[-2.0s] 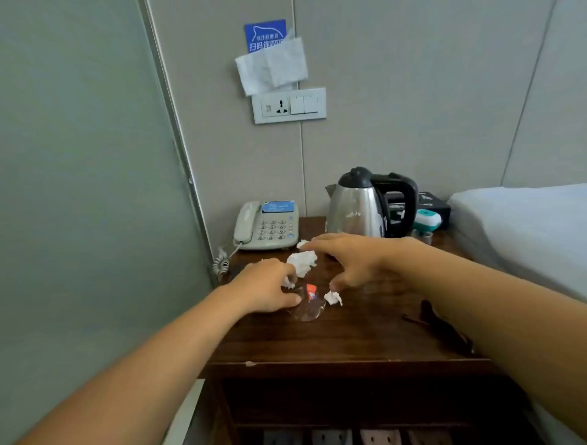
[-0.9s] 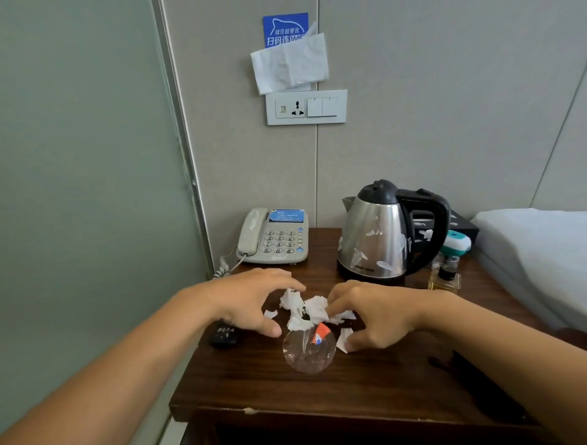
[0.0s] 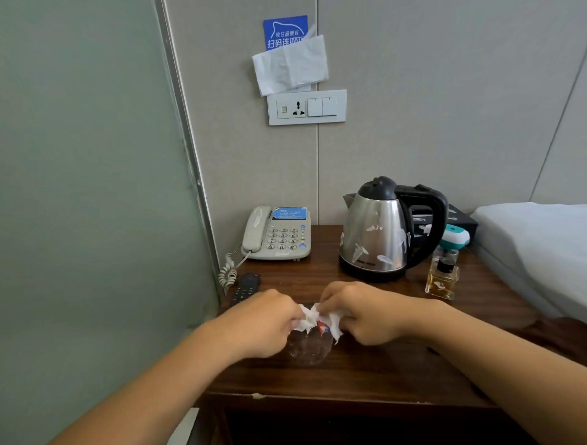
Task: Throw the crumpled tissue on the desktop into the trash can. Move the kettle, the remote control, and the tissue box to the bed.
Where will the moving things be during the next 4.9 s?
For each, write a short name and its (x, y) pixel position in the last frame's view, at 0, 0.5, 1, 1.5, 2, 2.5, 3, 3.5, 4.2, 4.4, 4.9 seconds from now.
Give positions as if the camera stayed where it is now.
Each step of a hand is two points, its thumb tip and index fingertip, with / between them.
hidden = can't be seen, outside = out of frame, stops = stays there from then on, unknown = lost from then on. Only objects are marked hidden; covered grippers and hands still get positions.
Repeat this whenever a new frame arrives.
crumpled white tissue scraps: (307, 318) (304, 333) (308, 341) outside hidden hidden hidden hidden hidden hidden hidden
crumpled white tissue scraps: (333, 323) (330, 324) (355, 304) outside outside hidden hidden hidden hidden hidden hidden
clear round plastic lid with red tab: (309, 343) (310, 350) (313, 309) (318, 364) (322, 418) outside outside hidden hidden hidden hidden
brown rag: (555, 335) (555, 335) (555, 335) (555, 335) (555, 335) (555, 335) (555, 335) (555, 335) (555, 335) (555, 335) (519, 356)
left hand: (296, 321)/(284, 330) (317, 344)/(301, 330) (279, 295)/(287, 294) (263, 360)/(266, 345) (275, 392)/(296, 393) outside outside outside outside outside/(381, 403) (307, 323)/(309, 303)
right hand: (345, 320)/(316, 315) (325, 326)/(311, 317) (353, 295)/(326, 282) outside outside outside outside outside outside outside/(505, 407) (498, 374)/(474, 329)

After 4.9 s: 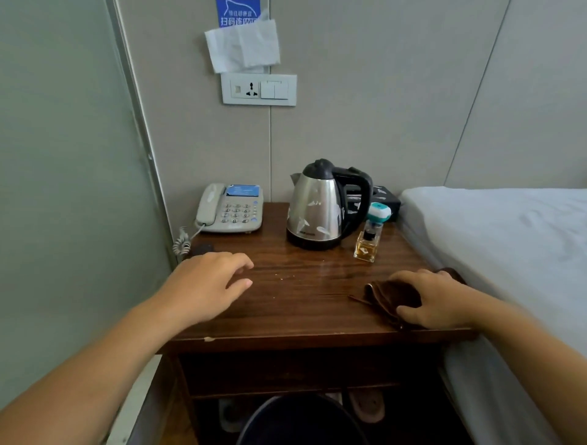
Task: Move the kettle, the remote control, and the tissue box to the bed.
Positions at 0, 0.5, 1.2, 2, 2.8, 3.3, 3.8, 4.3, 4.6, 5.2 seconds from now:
brown rag: (408, 295) (387, 261) (353, 276) (363, 276) stops
steel electric kettle with black handle: (321, 206) (321, 206) (321, 206) (322, 207) (538, 157) outside outside outside stops
black remote control: (201, 250) (201, 250) (202, 256) (203, 262) (433, 190) (533, 206) (547, 212) (539, 215) stops
left hand: (252, 277)/(255, 263) (251, 268)/(253, 254) (250, 257)/(251, 245) (205, 277)/(194, 250) (433, 199)/(427, 178) (528, 209)/(524, 195) (560, 216)/(536, 203) (406, 198)/(400, 184) (359, 211)/(357, 199) (365, 252)/(371, 234)
right hand: (393, 309)/(383, 280) (374, 249)/(370, 225) (332, 273)/(336, 253) (355, 185)/(353, 192) outside outside outside (465, 207)/(465, 195) (395, 224)/(395, 205) (389, 208)/(369, 189)

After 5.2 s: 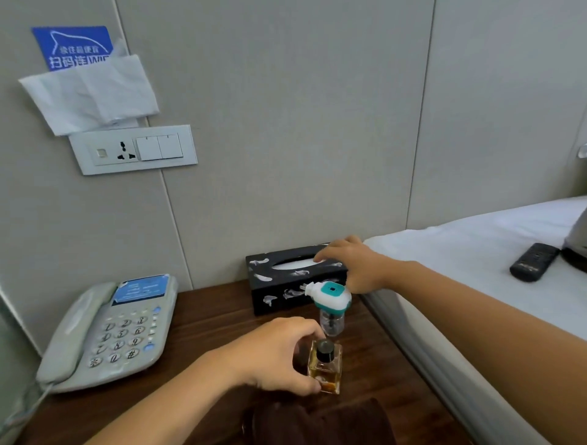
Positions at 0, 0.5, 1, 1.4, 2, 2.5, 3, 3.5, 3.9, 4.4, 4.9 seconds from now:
black patterned tissue box: (298, 275) (301, 273) (342, 211) outside outside outside outside stops
amber glass perfume bottle: (325, 367) (306, 342) (299, 287) (477, 281) outside outside outside hidden hidden hidden hidden
white and teal plug-in mosquito repellent: (330, 305) (330, 305) (330, 305) (330, 305) (330, 305) (330, 305) (330, 305) (332, 303) (337, 297) (255, 312) (149, 341)
left hand: (322, 388)/(327, 345) (308, 360)/(306, 323) (305, 305)/(297, 273) (457, 303)/(442, 268) outside outside (426, 295)/(421, 267) (144, 321)/(122, 292) (113, 341)/(68, 322) (95, 328)/(72, 323) (98, 357)/(75, 301)
right hand: (347, 283)/(316, 259) (313, 274)/(305, 259) (350, 212)/(347, 205) outside outside outside (514, 323)/(498, 301) (321, 304)/(343, 279) (327, 296)/(338, 286) (243, 318)/(256, 296) (131, 339)/(138, 326)

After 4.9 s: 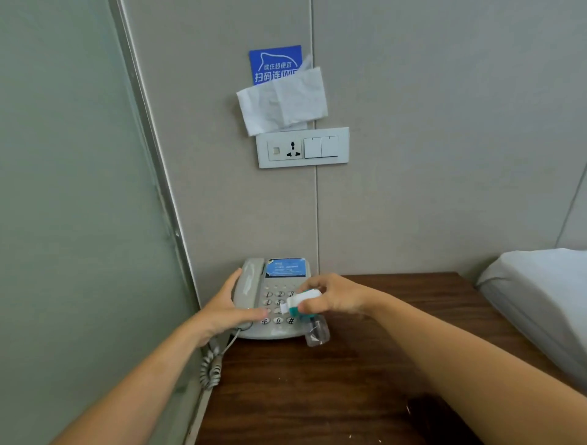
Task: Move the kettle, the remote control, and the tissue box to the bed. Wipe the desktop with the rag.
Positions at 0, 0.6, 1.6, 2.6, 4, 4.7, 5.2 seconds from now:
brown rag: (436, 420) (436, 420) hidden hidden outside outside outside
white and teal plug-in mosquito repellent: (308, 313) (347, 286) outside outside outside stops
grey corded telephone: (272, 295) (292, 267) outside outside stops
left hand: (271, 317)/(244, 270) (297, 294)/(253, 234) outside outside outside/(319, 425) outside/(349, 433) outside/(353, 437)
right hand: (299, 308)/(298, 298) (337, 287)/(331, 272) outside outside outside/(470, 400) (482, 413)/(463, 378) (539, 398)/(532, 375)

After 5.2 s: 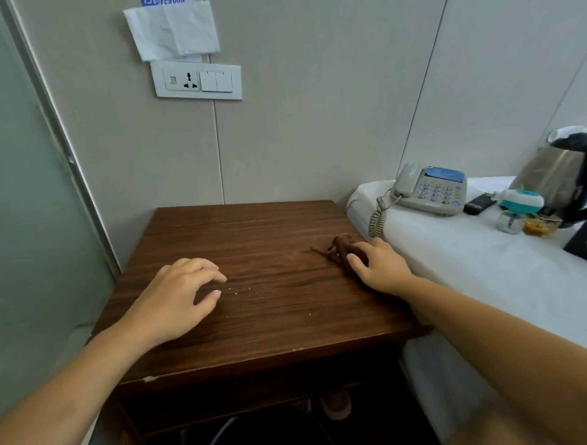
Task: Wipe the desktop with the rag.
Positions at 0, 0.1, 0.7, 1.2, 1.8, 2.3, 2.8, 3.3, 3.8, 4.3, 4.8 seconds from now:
brown rag: (360, 260) (350, 264) (333, 232) (308, 300) (357, 286) (352, 252) (367, 262) (344, 231) (320, 208) (320, 212) (274, 234)
left hand: (218, 291)/(227, 279) (214, 288)/(223, 275) (225, 280)/(232, 265) (216, 284)/(225, 273) (252, 252)/(250, 231) (278, 238)/(270, 225) (276, 239)/(270, 226) (277, 242)/(270, 229) (277, 240)/(271, 228) (249, 238)/(260, 226) (238, 220)/(249, 217)
right hand: (349, 255)/(351, 247) (341, 264)/(343, 258) (330, 224)/(330, 218) (314, 313)/(294, 290) (353, 301)/(338, 272) (347, 257)/(340, 241) (357, 260)/(356, 242) (337, 231)/(340, 217) (318, 209)/(312, 201) (313, 208)/(311, 200) (265, 229)/(260, 220)

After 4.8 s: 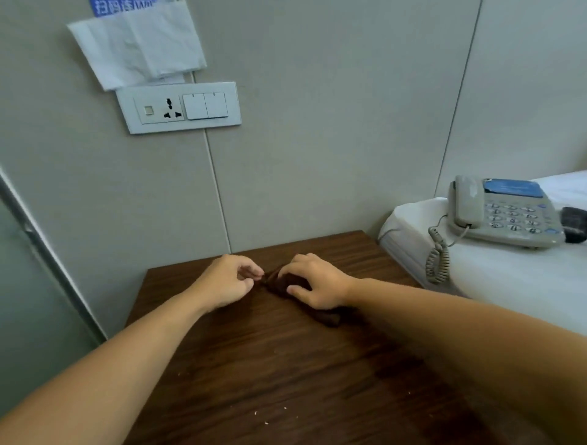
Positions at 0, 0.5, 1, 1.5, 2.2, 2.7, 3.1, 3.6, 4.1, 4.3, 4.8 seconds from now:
brown rag: (301, 294) (274, 278) (272, 342) (297, 305) (272, 398) outside (431, 360) outside (378, 371) (345, 410) (265, 373)
left hand: (251, 281)/(266, 275) (209, 287)/(240, 286) (180, 291)/(206, 282) (230, 299)/(249, 299) outside/(220, 403) outside outside/(317, 425) (276, 434)/(292, 393) outside/(241, 403) outside/(206, 396) outside/(134, 399)
right hand: (288, 288)/(279, 275) (266, 276)/(254, 267) (263, 341)/(250, 330) (287, 306)/(273, 291) (266, 402)/(237, 382) (327, 444)/(295, 427) (414, 366)/(397, 338) outside/(380, 424) (376, 398)/(344, 353) (335, 434)/(315, 397) (251, 389)/(236, 350)

